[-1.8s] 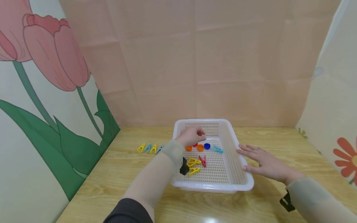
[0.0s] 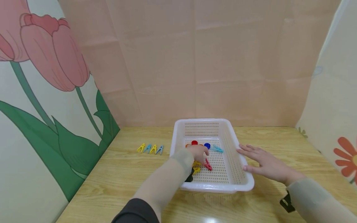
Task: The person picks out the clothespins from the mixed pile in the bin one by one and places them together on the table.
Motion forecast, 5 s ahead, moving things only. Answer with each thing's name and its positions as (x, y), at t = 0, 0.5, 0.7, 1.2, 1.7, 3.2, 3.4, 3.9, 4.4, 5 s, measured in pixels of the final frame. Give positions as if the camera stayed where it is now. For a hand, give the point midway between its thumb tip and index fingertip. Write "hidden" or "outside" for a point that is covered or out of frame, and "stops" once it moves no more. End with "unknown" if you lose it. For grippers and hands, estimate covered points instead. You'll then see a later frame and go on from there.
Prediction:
red clothespin: (208, 165) (208, 165) (208, 166) (209, 165) (210, 163) (214, 154) (216, 150) (219, 142) (210, 133) (183, 125)
left hand: (213, 161) (212, 164) (211, 165) (211, 165) (213, 164) (218, 156) (220, 153) (223, 145) (214, 135) (187, 127)

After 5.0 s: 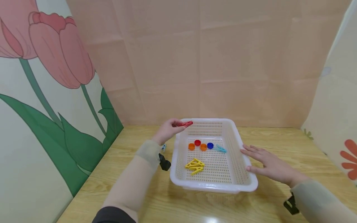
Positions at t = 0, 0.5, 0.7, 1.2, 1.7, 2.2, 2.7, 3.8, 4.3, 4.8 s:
red clothespin: (186, 125) (165, 127) (161, 132) (158, 146) (160, 155) (160, 157) stops
left hand: (191, 126) (171, 130) (167, 135) (166, 148) (169, 158) (167, 162) (166, 161) (184, 127) (200, 123) (212, 132)

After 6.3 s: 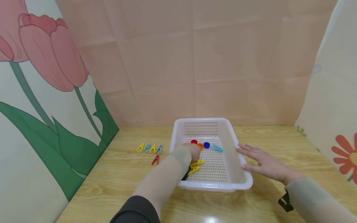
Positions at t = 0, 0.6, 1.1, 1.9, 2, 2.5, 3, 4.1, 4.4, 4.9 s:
yellow clothespin: (198, 162) (202, 161) (203, 160) (207, 154) (208, 154) (210, 150) (212, 147) (209, 134) (204, 128) (192, 128)
left hand: (203, 160) (208, 160) (206, 163) (211, 156) (212, 155) (214, 152) (216, 148) (212, 136) (209, 131) (197, 130)

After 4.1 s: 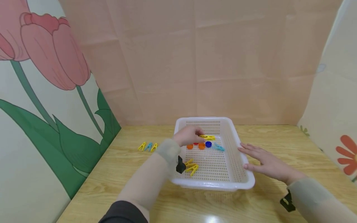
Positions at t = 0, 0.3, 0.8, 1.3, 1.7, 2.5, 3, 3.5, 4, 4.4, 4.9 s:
yellow clothespin: (209, 138) (205, 131) (191, 130) (174, 129) (160, 134) (149, 145) (151, 152) (151, 154) (152, 155) (152, 155) (150, 157)
left hand: (212, 140) (208, 134) (196, 132) (179, 132) (165, 137) (155, 149) (156, 155) (157, 159) (158, 160) (156, 157) (160, 141)

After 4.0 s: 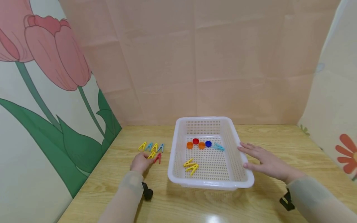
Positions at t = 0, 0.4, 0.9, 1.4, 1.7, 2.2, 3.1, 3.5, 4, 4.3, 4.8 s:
left hand: (158, 160) (156, 157) (160, 141) (168, 130) (175, 126) (191, 126) (205, 149) (202, 153) (199, 159) (198, 162) (204, 159)

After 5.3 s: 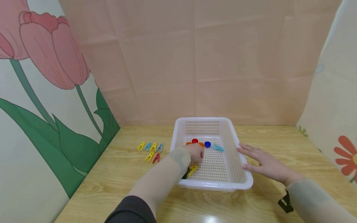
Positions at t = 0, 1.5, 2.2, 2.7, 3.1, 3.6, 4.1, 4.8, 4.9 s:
yellow clothespin: hidden (200, 158) (202, 158) (206, 152) (209, 147) (212, 141) (212, 134) (206, 130) (204, 130)
left hand: (208, 161) (202, 161) (203, 159) (209, 154) (213, 148) (215, 143) (214, 137) (208, 134) (207, 133)

